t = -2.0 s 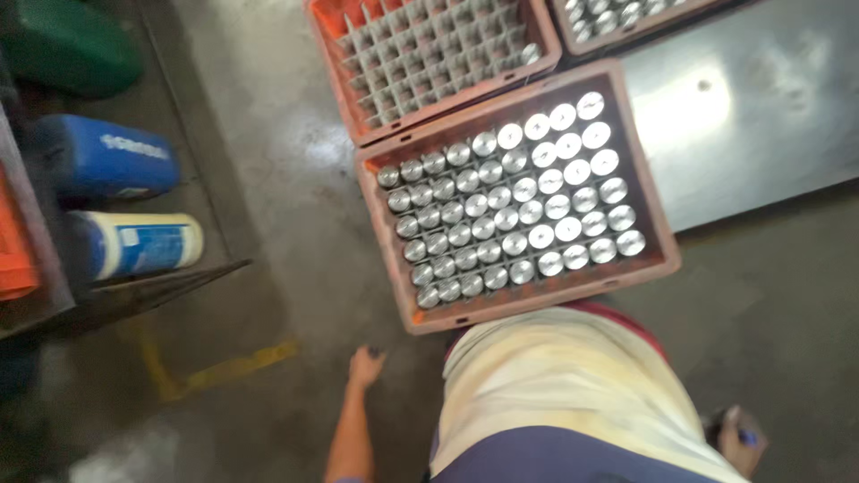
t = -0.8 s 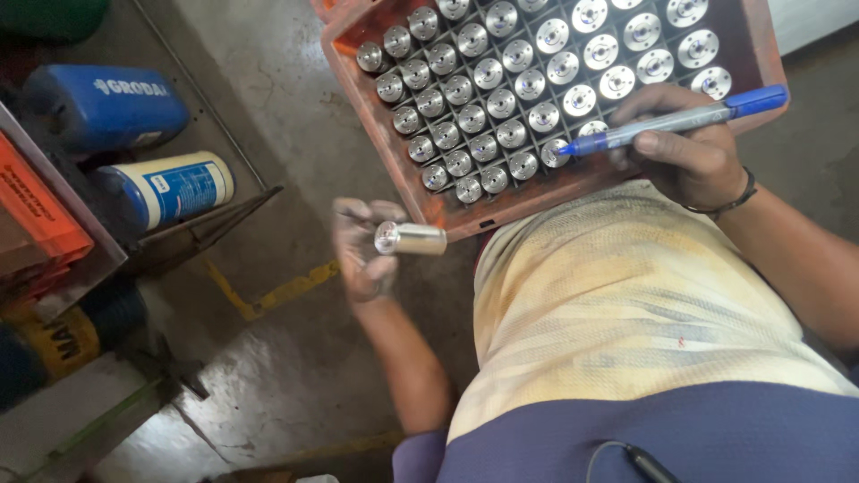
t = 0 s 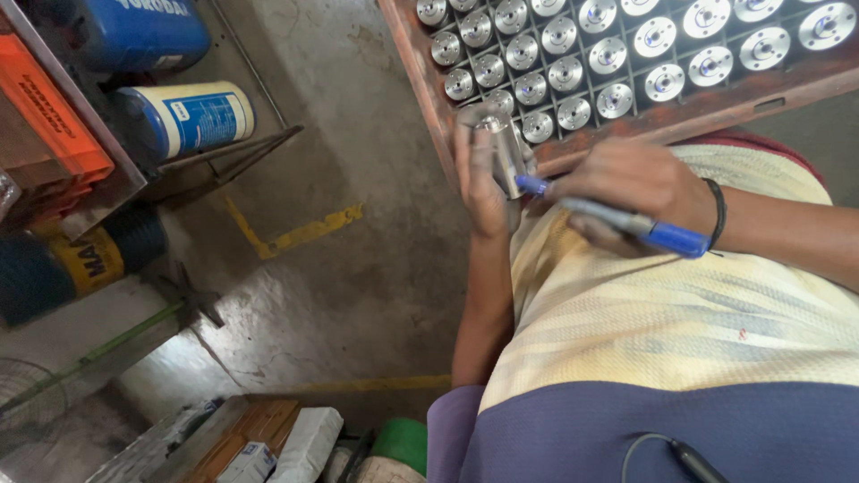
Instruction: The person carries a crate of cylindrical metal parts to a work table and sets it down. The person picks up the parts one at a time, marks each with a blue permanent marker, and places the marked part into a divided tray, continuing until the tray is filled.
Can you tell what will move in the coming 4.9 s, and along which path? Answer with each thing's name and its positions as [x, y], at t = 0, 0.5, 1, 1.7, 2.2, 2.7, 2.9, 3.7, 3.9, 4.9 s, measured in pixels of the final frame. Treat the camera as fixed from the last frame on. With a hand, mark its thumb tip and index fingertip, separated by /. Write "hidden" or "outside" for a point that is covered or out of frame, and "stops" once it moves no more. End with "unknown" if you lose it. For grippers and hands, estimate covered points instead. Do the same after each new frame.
blue permanent marker: [615, 217] [636, 189] [622, 171] [591, 217] [603, 193] [627, 173] [582, 217] [594, 190] [618, 170] [592, 200]
shiny metal cylinder: [503, 157] [462, 177] hidden hidden hidden hidden [466, 173] stops
shiny metal cylinder: [468, 114] [468, 114] [468, 114] [489, 144] [444, 143] hidden hidden hidden hidden [456, 143]
shiny metal cylinder: [499, 103] [499, 103] [499, 103] [499, 103] [499, 103] [470, 124] [462, 133] [464, 127] [474, 128] hidden
shiny metal cylinder: [530, 89] [530, 89] [530, 89] [530, 89] [530, 89] [530, 89] [530, 89] [530, 89] [530, 89] [520, 116]
left hand: [478, 136]/[488, 112] [477, 176]/[449, 150] [476, 143]/[444, 121] [456, 127]/[473, 101] [460, 139]/[437, 122] [469, 129]/[442, 106] [426, 116]/[447, 93] [474, 115]/[455, 95] [480, 129]/[455, 103] [491, 88]/[504, 70]
right hand: [576, 213]/[564, 195] [588, 186]/[579, 162] [588, 176]/[581, 138] [546, 218]/[530, 198] [553, 194]/[543, 174] [576, 170]/[568, 144] [549, 200]/[538, 179] [551, 190]/[543, 167] [575, 165]/[569, 137] [560, 192]/[549, 169]

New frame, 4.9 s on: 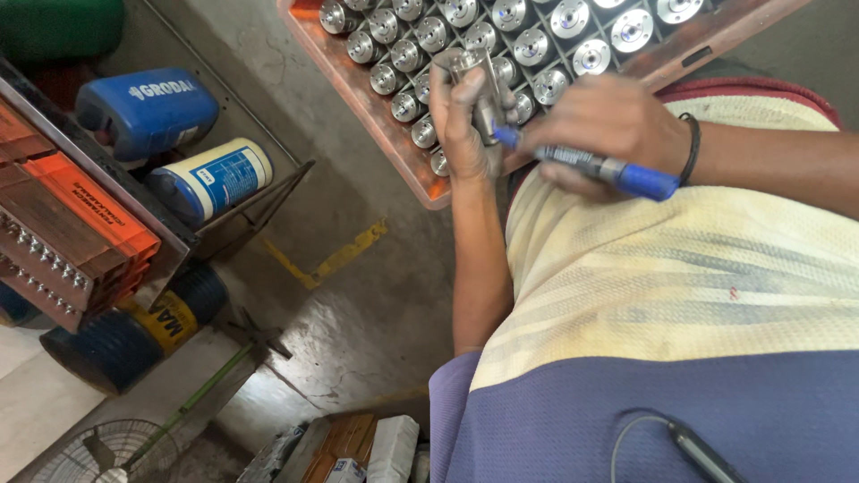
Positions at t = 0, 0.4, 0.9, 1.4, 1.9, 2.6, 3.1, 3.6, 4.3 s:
blue permanent marker: [585, 161] [606, 127] [643, 100] [609, 141] [624, 119] [598, 146] [614, 139] [662, 98] [615, 150]
shiny metal cylinder: [481, 97] [462, 107] hidden hidden hidden hidden hidden hidden hidden
shiny metal cylinder: [501, 61] [501, 61] [465, 88] [505, 77] [482, 91] hidden hidden hidden hidden
shiny metal cylinder: [532, 47] [532, 47] [532, 47] [532, 47] [532, 47] [505, 65] [512, 75] [517, 73] hidden
shiny metal cylinder: [569, 17] [569, 17] [569, 17] [569, 17] [569, 17] [569, 17] [569, 17] [569, 17] [544, 54]
left hand: [458, 75]/[469, 53] [474, 101]/[452, 87] [463, 91]/[446, 68] [460, 54]/[496, 34] [493, 96]/[469, 72] [455, 49]/[491, 26] [488, 56]/[497, 33] [542, 68]/[503, 55] [481, 32]/[522, 19]
right hand: [550, 161]/[531, 141] [558, 136]/[545, 112] [584, 109]/[573, 85] [561, 152]/[549, 130] [574, 127]/[565, 100] [561, 148]/[553, 123] [564, 152]/[556, 132] [617, 91]/[614, 67] [571, 146]/[565, 124]

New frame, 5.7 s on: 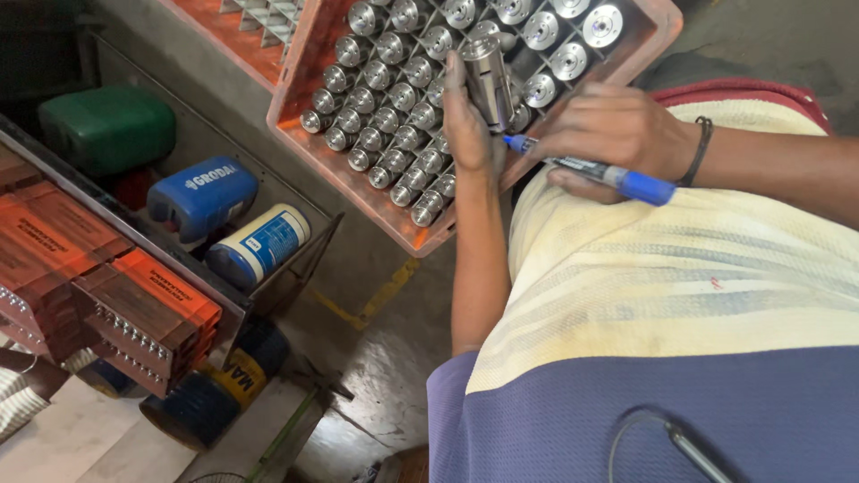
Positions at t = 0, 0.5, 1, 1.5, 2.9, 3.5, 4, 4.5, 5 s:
blue permanent marker: [591, 168] [615, 135] [644, 99] [589, 160] [597, 151] [603, 164] [627, 113] [651, 80] [651, 76]
shiny metal cylinder: [489, 85] [493, 73] [519, 52] stops
shiny metal cylinder: [540, 90] [540, 90] [540, 90] [498, 80] [550, 82] stops
shiny metal cylinder: hidden hidden hidden hidden [497, 95] [497, 108] [469, 138] [480, 144] [470, 130]
left hand: [454, 61]/[494, 43] [502, 68]/[492, 50] [555, 102]/[512, 93] [455, 60]/[498, 52] [460, 77]/[486, 66] [477, 78]/[499, 69] [487, 123]/[473, 122] [465, 138]/[435, 110] [436, 123]/[475, 119]
right hand: [554, 153]/[544, 134] [572, 138]/[563, 118] [598, 100]/[595, 76] [558, 144]/[545, 124] [562, 152]/[553, 136] [564, 155]/[554, 140] [583, 114]/[571, 94] [597, 82]/[587, 64] [602, 79]/[590, 62]

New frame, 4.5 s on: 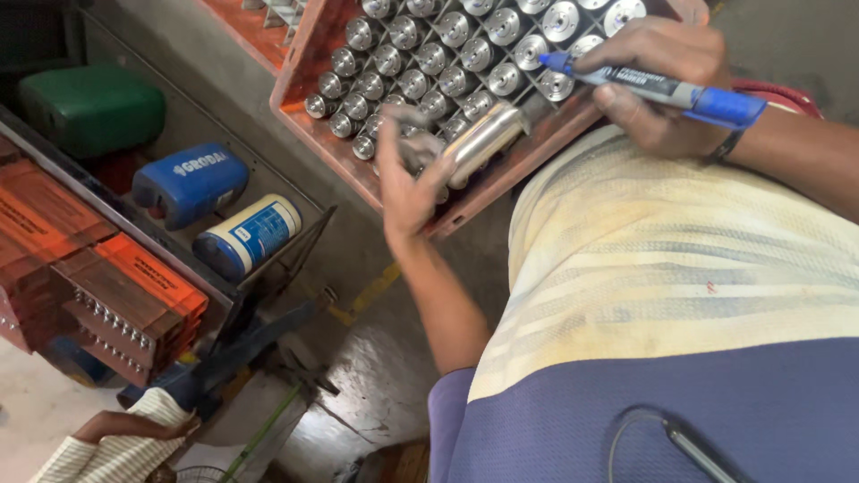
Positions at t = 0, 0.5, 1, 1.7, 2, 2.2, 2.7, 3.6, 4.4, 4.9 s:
blue permanent marker: [652, 87] [653, 83] [664, 79] [666, 78] [669, 76] [672, 75] [670, 75] [670, 73] [666, 70] [646, 93]
shiny metal cylinder: [481, 144] [470, 128] [489, 128] [499, 137] [501, 140] [500, 139] [489, 159] [505, 187] [530, 105] [530, 105]
shiny metal cylinder: hidden hidden hidden hidden hidden hidden hidden [511, 130] [509, 136] [481, 145]
left hand: [466, 137]/[435, 107] [436, 121]/[475, 118] [473, 132]/[472, 100] [485, 142]/[497, 108] [490, 149]/[502, 113] [485, 145]/[506, 114] [453, 143]/[513, 150] [477, 177]/[543, 205] [507, 129]/[507, 118] [475, 149]/[480, 116]
right hand: [599, 87]/[590, 68] [604, 84]/[592, 66] [614, 83]/[600, 65] [616, 84]/[604, 66] [619, 84]/[610, 67] [621, 85]/[608, 63] [616, 78]/[607, 60] [620, 78]/[610, 60] [613, 72]/[601, 57] [586, 107]/[575, 94]

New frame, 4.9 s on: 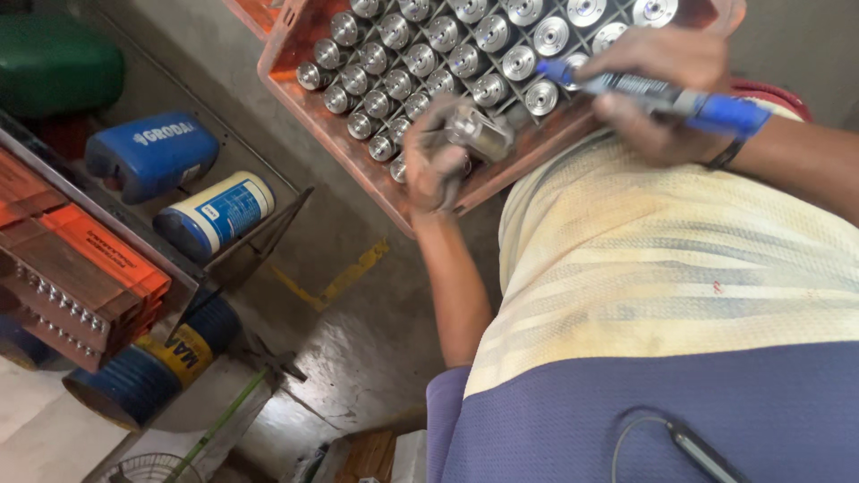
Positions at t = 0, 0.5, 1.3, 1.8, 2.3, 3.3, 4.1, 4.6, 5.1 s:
blue permanent marker: [654, 95] [602, 139] [619, 126] [569, 151] [581, 158] [562, 170] [581, 144] [580, 136] [557, 173]
shiny metal cylinder: [479, 134] [471, 107] [511, 112] [511, 112] [511, 112] hidden hidden hidden hidden
shiny metal cylinder: [480, 139] [480, 139] [480, 139] [465, 103] [468, 118] [496, 128] hidden hidden hidden
shiny metal cylinder: hidden hidden hidden hidden hidden [452, 122] [464, 155] [471, 143] [471, 143]
shiny metal cylinder: hidden hidden hidden hidden hidden hidden hidden [435, 168] [448, 132]
left hand: [472, 138]/[478, 104] [434, 81]/[474, 62] [496, 138]/[455, 137] [434, 90]/[446, 67] [451, 97]/[465, 78] [413, 109]/[448, 86] [439, 139]/[444, 124] [445, 166]/[404, 145] [412, 123]/[429, 97]
right hand: [592, 104]/[581, 90] [550, 162]/[536, 145] [573, 128]/[560, 103] [538, 167]/[522, 149] [541, 166]/[530, 151] [532, 173]/[516, 157] [540, 153]/[524, 133] [537, 151]/[520, 132] [521, 187]/[501, 174]

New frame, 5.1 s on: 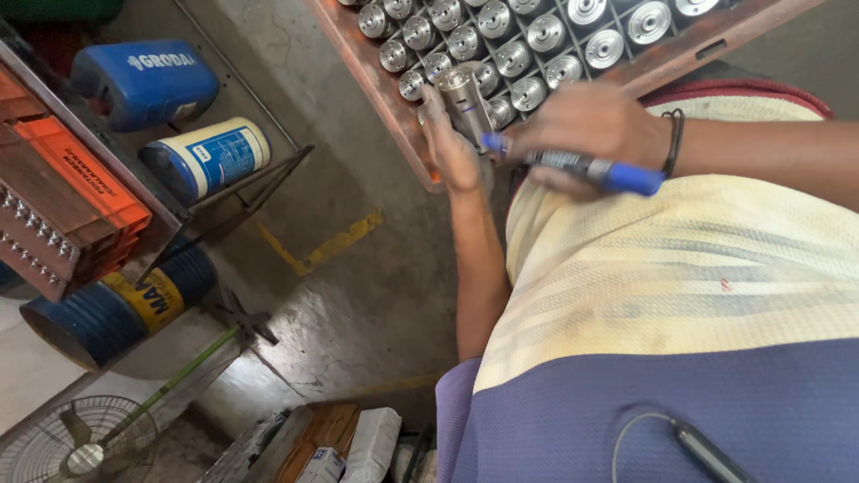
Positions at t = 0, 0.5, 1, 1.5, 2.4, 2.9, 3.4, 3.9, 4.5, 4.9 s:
blue permanent marker: [573, 162] [579, 144] [580, 124] [556, 137] [573, 134] [559, 158] [561, 153] [572, 124] [557, 130] [567, 146]
shiny metal cylinder: [466, 107] [437, 123] [463, 131] [463, 131] [463, 131] [463, 131] [463, 131] [463, 131] hidden hidden
shiny metal cylinder: [412, 85] [412, 85] [412, 85] [457, 99] [404, 91] [405, 88] stops
shiny metal cylinder: [433, 73] [433, 73] [433, 73] [433, 73] [433, 73] [408, 96] [466, 94] [421, 77] hidden hidden
shiny metal cylinder: [457, 47] [457, 47] [457, 47] [457, 47] [457, 47] [457, 47] [457, 47] [457, 47] [452, 68] [470, 75]
left hand: [426, 96]/[447, 72] [443, 111]/[439, 98] [424, 100]/[389, 92] [411, 85]/[449, 65] [422, 99]/[392, 74] [390, 94]/[405, 66] [452, 74]/[454, 51] [438, 76]/[418, 56] [411, 50]/[443, 28] [459, 55]/[462, 35]
right hand: [534, 173]/[517, 156] [538, 154]/[524, 138] [542, 133]/[527, 112] [521, 158]/[503, 140] [536, 140]/[521, 120] [529, 154]/[515, 133] [530, 150]/[516, 132] [535, 130]/[519, 110] [526, 140]/[515, 120] [536, 140]/[524, 120]

